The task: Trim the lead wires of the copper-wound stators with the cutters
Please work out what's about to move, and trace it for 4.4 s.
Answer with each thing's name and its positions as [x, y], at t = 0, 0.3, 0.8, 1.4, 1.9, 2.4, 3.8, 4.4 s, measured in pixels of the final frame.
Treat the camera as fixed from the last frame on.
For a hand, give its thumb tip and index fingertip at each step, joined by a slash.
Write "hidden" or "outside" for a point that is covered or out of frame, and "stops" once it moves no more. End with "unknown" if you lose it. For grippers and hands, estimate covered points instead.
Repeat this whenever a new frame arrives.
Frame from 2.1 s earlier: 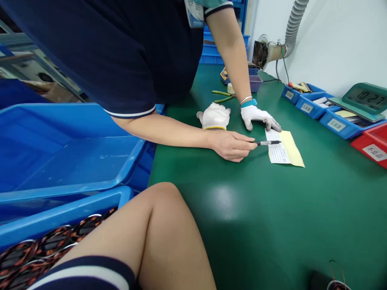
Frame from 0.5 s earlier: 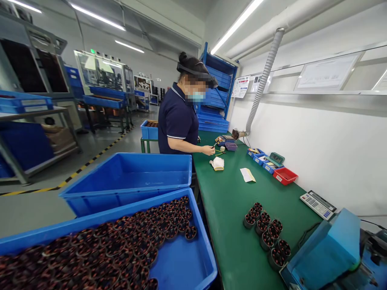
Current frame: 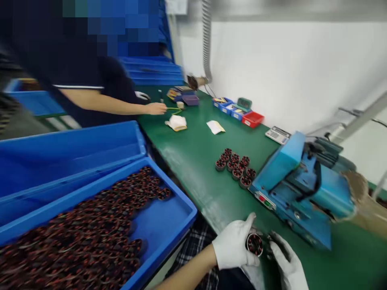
copper-wound stator: [255, 244] [265, 266] [264, 265] [263, 261] [266, 263] [266, 265] [263, 262] [262, 261]
left hand: [261, 276]/[260, 224] outside/[273, 234] [268, 289]/[278, 240] [271, 283]/[277, 254] [268, 284]/[265, 273] [273, 284]/[274, 266] [269, 282]/[266, 266] [245, 260]/[249, 267]
right hand: [277, 246]/[273, 239] [267, 252]/[264, 250] outside/[277, 267] [269, 274]/[261, 266] [276, 258]/[275, 269] [281, 258]/[277, 266] [290, 255]/[287, 259] [278, 282]/[274, 288]

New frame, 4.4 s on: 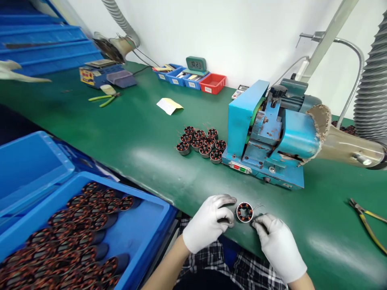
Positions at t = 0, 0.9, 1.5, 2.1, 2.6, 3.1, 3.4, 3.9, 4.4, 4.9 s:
copper-wound stator: [244, 213] [242, 214] [250, 215] [247, 215] [250, 218] [251, 218] [251, 218] [252, 217] [248, 216] [248, 218]
left hand: [226, 221]/[230, 226] [258, 237]/[251, 199] [245, 222]/[252, 219] [247, 221]/[252, 222] [249, 222]/[254, 222] [249, 221]/[254, 222] [249, 221]/[254, 222] [247, 221]/[252, 222] [243, 221]/[252, 214] [256, 231]/[255, 206]
right hand: [259, 222]/[257, 227] [264, 223]/[254, 212] [254, 215]/[254, 227] [273, 213]/[271, 214] [259, 224]/[255, 214] [261, 223]/[259, 213] [257, 224]/[256, 215] [258, 223]/[258, 214] [255, 218]/[251, 218] [271, 218]/[260, 217]

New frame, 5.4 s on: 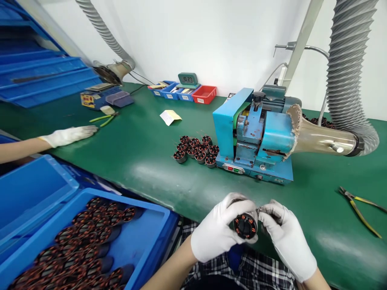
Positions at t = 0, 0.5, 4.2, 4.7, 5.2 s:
copper-wound stator: [245, 226] [249, 222] [228, 204] [222, 203] [251, 221]
yellow-handled cutters: [356, 205] [356, 205] [261, 216] outside [372, 214]
left hand: [250, 234]/[255, 212] [251, 234]/[255, 207] [232, 204]/[236, 207] [227, 202]/[231, 200] [247, 228]/[253, 219]
right hand: [260, 211]/[255, 219] [260, 214]/[260, 223] [263, 222]/[251, 219] outside [369, 215]/[385, 209]

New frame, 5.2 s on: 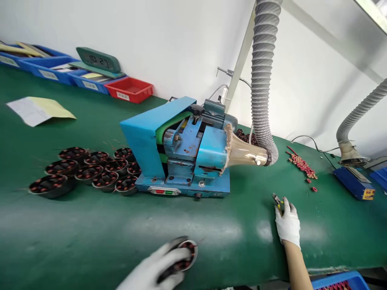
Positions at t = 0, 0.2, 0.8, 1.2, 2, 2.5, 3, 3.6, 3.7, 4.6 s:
copper-wound stator: [184, 255] [243, 207] hidden hidden hidden hidden hidden hidden hidden hidden
copper-wound stator: [127, 185] [127, 185] [127, 185] [127, 185] [127, 185] [125, 183] [149, 240] [163, 247] [162, 247] [160, 249]
left hand: [177, 268]/[187, 251] [221, 253]/[229, 225] [207, 255]/[218, 250] [203, 244]/[209, 224] [187, 233]/[182, 233] [143, 215]/[130, 186] [147, 257]/[149, 225] [176, 263]/[172, 230] [177, 262]/[173, 228] [176, 258]/[169, 236]
right hand: [278, 206]/[285, 198] [278, 207]/[282, 206] [254, 170]/[252, 168] unknown

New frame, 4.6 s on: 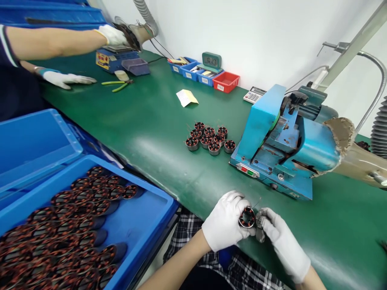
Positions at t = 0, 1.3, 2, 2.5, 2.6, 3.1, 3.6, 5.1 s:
left hand: [255, 231]/[251, 210] [254, 233]/[250, 211] [259, 229]/[254, 209] [260, 239]/[256, 202] [259, 239]/[255, 196] [256, 235]/[252, 206] [246, 231]/[252, 206] [232, 236]/[232, 229]
right hand: [260, 215]/[256, 220] [262, 213]/[259, 220] [272, 210]/[271, 211] [297, 204]/[296, 202] [296, 210]/[296, 205] [259, 226]/[255, 230] [253, 228]/[248, 220] [258, 224]/[255, 228]

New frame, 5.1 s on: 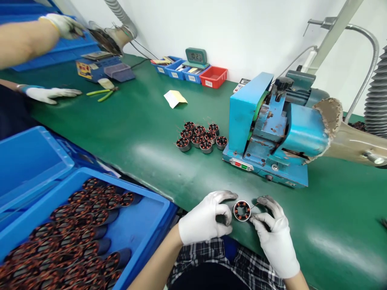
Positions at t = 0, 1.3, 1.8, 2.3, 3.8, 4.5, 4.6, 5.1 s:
copper-wound stator: [242, 211] [243, 211] [242, 213] [247, 214] [247, 214] [246, 214] [246, 213] [250, 218]
left hand: [229, 231]/[228, 224] [246, 219]/[251, 195] [253, 230]/[254, 195] [246, 218]/[254, 208] [249, 218]/[251, 216] [259, 228]/[255, 205] [260, 227]/[258, 211] [252, 238]/[268, 235]
right hand: [255, 216]/[252, 220] [260, 210]/[250, 207] [269, 219]/[259, 210] [254, 215]/[248, 215] [259, 217]/[251, 215] [275, 215]/[260, 213] [273, 212]/[263, 216] [270, 217]/[265, 221]

